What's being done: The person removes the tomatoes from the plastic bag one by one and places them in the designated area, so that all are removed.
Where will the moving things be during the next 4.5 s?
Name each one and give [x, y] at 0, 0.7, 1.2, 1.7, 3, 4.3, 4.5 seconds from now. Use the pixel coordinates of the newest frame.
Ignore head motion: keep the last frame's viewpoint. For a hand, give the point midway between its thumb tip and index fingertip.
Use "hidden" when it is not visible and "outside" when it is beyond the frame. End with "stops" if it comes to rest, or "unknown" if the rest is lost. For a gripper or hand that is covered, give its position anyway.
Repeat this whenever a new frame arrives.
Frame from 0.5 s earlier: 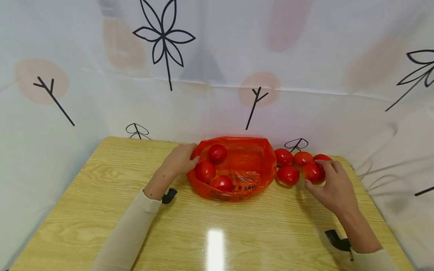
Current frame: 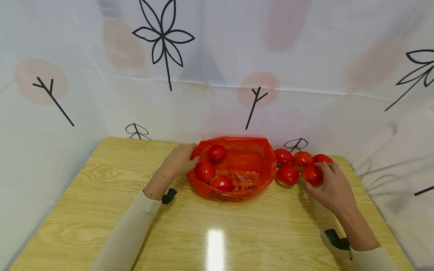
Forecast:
right hand: [318, 176] [317, 179] [317, 180] [314, 177] [290, 174] [255, 177] [250, 178]

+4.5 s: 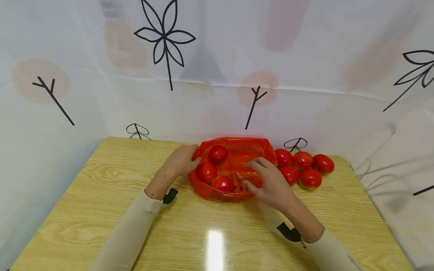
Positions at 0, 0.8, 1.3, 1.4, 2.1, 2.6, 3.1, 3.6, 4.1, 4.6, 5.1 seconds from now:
red tomato: [223, 184] [223, 184] [223, 184] [222, 187] [224, 188] [227, 184] [233, 175] [244, 169] [266, 169] [281, 168] [294, 170]
right hand: [250, 176] [235, 180] [229, 186] [227, 188] [226, 191] [230, 186] [236, 178] [247, 172] [272, 170] [288, 170] [301, 172]

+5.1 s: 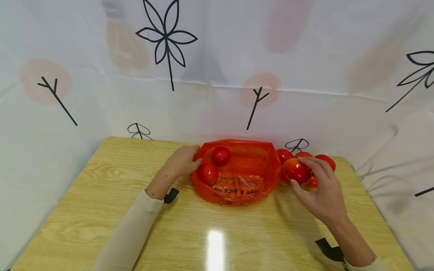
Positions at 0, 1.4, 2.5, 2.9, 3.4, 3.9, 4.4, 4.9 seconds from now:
red tomato: [296, 170] [331, 172] [337, 179] [335, 180] stops
right hand: [302, 173] [340, 172] [343, 179] [341, 181] [341, 182] [341, 183] [338, 178] [322, 172]

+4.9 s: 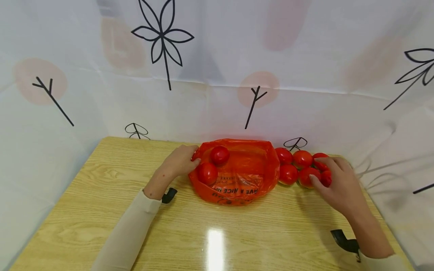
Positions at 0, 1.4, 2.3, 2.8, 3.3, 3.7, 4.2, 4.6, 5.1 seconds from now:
right hand: [321, 170] [276, 161] [252, 158] [245, 161] [236, 161] [230, 161] [225, 161] stops

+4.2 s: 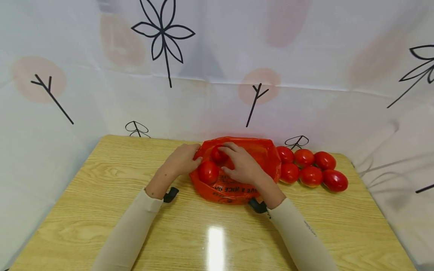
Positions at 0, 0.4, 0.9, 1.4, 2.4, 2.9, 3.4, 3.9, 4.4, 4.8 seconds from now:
red tomato: [219, 154] [220, 156] [223, 161] [225, 161] [233, 163] [241, 167] [247, 170] [256, 173] [267, 178] [278, 182]
right hand: [226, 159] [225, 159] [226, 162] [227, 162] [235, 164] [242, 168] [250, 171] [260, 175] [269, 180] [280, 185]

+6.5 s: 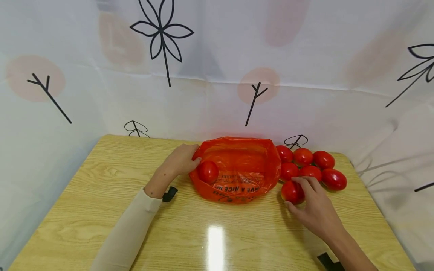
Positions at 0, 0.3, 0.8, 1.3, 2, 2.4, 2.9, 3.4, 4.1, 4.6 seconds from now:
right hand: [297, 193] [296, 193] [295, 194] [295, 193] [292, 186] [282, 181] [269, 177] [256, 175] [243, 175] [232, 173]

